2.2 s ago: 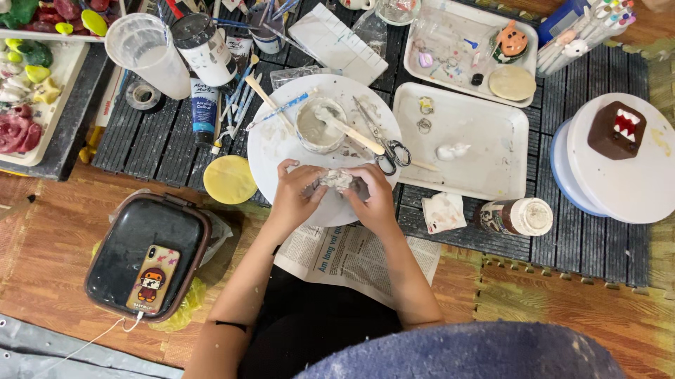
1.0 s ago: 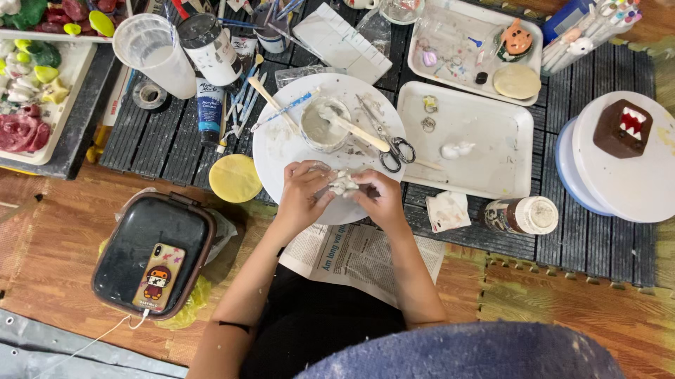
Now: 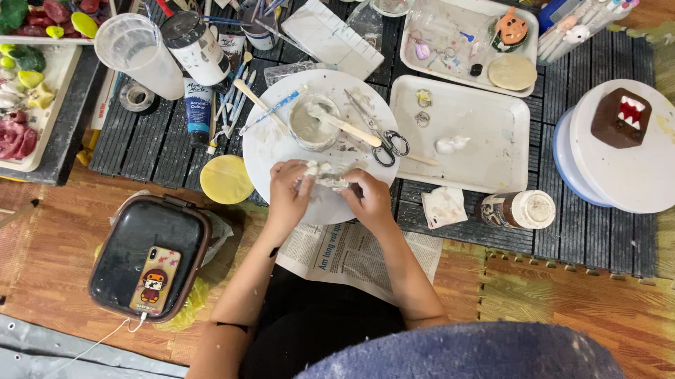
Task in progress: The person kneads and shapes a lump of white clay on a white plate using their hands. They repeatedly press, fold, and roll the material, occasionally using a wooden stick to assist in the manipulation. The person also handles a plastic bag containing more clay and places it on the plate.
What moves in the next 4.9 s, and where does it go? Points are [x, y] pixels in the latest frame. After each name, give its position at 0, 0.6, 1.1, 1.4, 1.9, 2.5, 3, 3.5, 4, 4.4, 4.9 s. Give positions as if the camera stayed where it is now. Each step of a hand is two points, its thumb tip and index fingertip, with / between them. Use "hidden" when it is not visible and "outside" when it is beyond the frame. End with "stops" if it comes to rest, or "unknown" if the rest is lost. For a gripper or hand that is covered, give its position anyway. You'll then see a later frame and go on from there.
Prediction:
lump of white clay: [329, 177] [333, 178] [337, 185] [339, 182] [331, 179] [336, 188] [336, 185] [338, 188] [336, 189] stops
left hand: [313, 176]/[316, 169] [325, 193]/[322, 177] [329, 200]/[328, 177] [329, 197]/[327, 175] [322, 194]/[321, 169] [329, 203]/[326, 179] [328, 197]/[328, 179] [328, 202]/[328, 184] [327, 205]/[323, 186] stops
right hand: [340, 189]/[347, 178] [343, 186]/[352, 171] [346, 189]/[348, 171] [348, 187]/[350, 170] [339, 187]/[346, 170] [346, 192]/[351, 186] [347, 185]/[349, 181] [347, 190]/[350, 184] [356, 192]/[346, 173] [344, 193]/[343, 176] [343, 191]/[338, 178]

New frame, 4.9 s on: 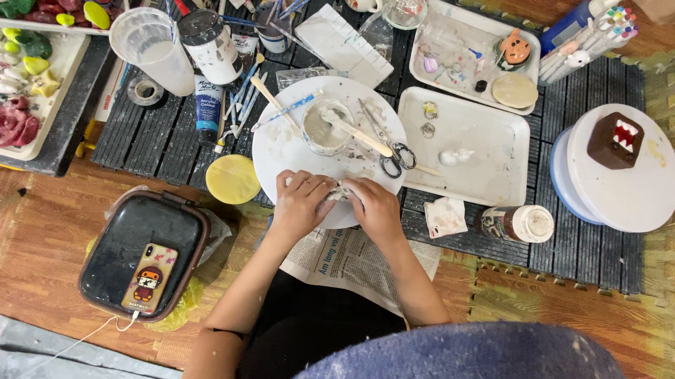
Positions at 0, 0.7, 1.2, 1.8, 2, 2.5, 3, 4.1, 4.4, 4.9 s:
right hand: [350, 195]/[345, 182] [348, 190]/[347, 174] [355, 191]/[362, 179] [354, 190]/[351, 178] [353, 191]/[350, 179] [357, 187]/[360, 170] [356, 188]/[361, 174] [366, 182]/[356, 163] [362, 189]/[358, 171] [343, 201]/[344, 188]

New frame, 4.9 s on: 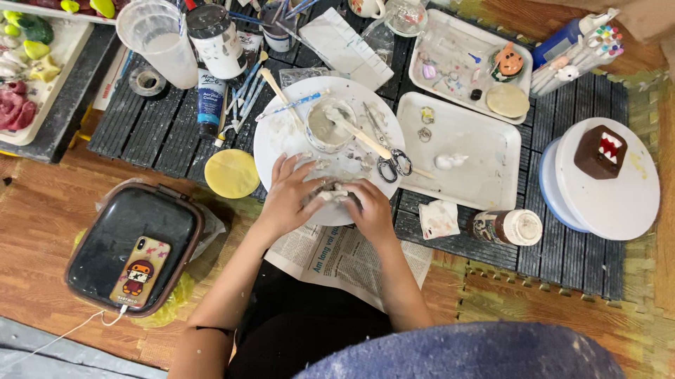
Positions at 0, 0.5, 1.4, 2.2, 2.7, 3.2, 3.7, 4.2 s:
left hand: [326, 200]/[329, 181] [329, 200]/[329, 185] [326, 192]/[324, 176] [325, 195]/[323, 183] [333, 208]/[325, 178] [331, 217]/[324, 193] [328, 217]/[311, 177] [330, 207]/[320, 189]
right hand: [343, 198]/[344, 185] [349, 191]/[347, 176] [359, 186]/[367, 171] [370, 183]/[378, 161] [389, 190]/[390, 172] [368, 198]/[367, 172] [371, 201]/[351, 174] [350, 207]/[351, 178]

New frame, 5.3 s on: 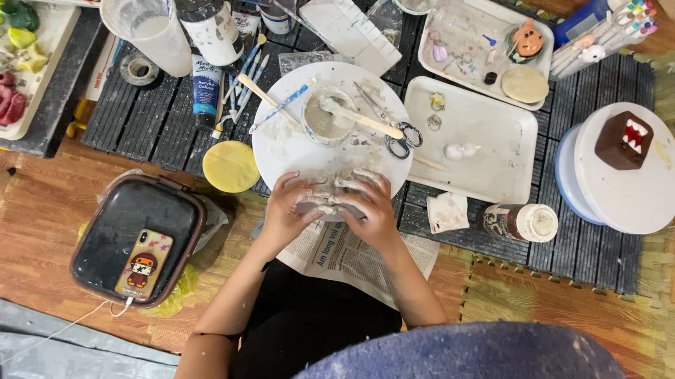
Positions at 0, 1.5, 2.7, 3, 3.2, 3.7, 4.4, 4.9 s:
lump of white clay: [327, 197] [345, 185] [331, 186] [331, 189] [334, 188] [338, 186] [343, 184] [336, 183]
left hand: [324, 214]/[319, 192] [334, 192]/[334, 179] [324, 198]/[316, 174] [321, 195]/[321, 177] [321, 194]/[325, 177] [324, 194]/[329, 178] [327, 189]/[332, 179] [317, 195]/[319, 177]
right hand: [339, 209]/[340, 197] [363, 187]/[369, 175] [347, 199]/[341, 176] [346, 198]/[343, 180] [341, 196]/[343, 177] [353, 188]/[347, 171] [355, 185]/[348, 167] [361, 183]/[363, 165]

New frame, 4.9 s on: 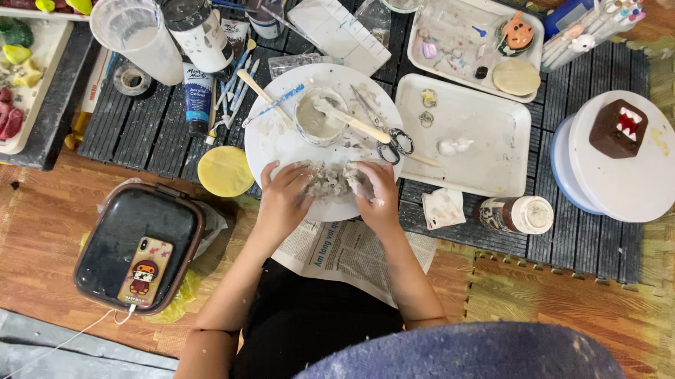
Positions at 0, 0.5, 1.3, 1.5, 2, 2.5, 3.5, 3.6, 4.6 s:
lump of white clay: [331, 182] [336, 182] [334, 183] [338, 188] [336, 188] [340, 187] [345, 171] [348, 171] [344, 183]
left hand: [313, 195]/[314, 176] [322, 196]/[325, 174] [328, 196]/[326, 173] [332, 197]/[331, 180] [330, 201]/[328, 179] [330, 201]/[334, 179] [330, 178]/[337, 164] [331, 177]/[338, 163] [323, 214]/[321, 189]
right hand: [356, 182]/[358, 163] [359, 186]/[361, 170] [351, 192]/[346, 172] [351, 191]/[349, 180] [354, 191]/[349, 177] [354, 191]/[349, 176] [360, 174]/[350, 156] [359, 173]/[350, 157] [361, 196]/[370, 163]

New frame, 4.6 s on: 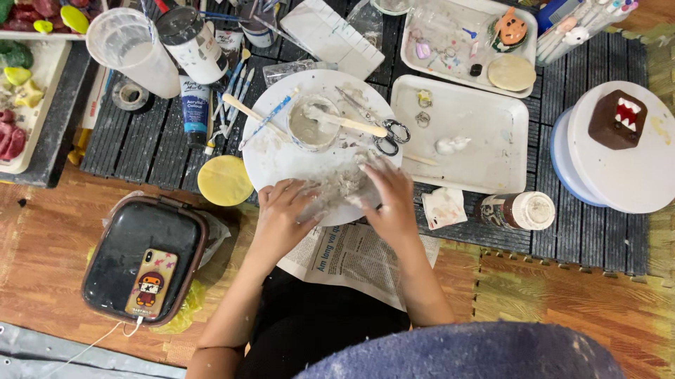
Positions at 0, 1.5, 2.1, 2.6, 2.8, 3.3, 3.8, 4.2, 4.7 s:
lump of white clay: [340, 186] [351, 179] [352, 177] [353, 175] [351, 174] [346, 173] stops
left hand: [320, 219]/[317, 193] [340, 205]/[336, 188] [340, 202]/[336, 168] [342, 200]/[339, 167] [346, 193]/[339, 172] [340, 190]/[341, 170] [339, 192]/[330, 173] stops
right hand: [358, 199]/[365, 165] [367, 191]/[367, 179] [365, 187]/[363, 162] [369, 182]/[363, 162] [369, 177]/[361, 165] [365, 173]/[364, 155] [364, 197]/[362, 167] [371, 192]/[372, 179] [363, 184]/[362, 170]

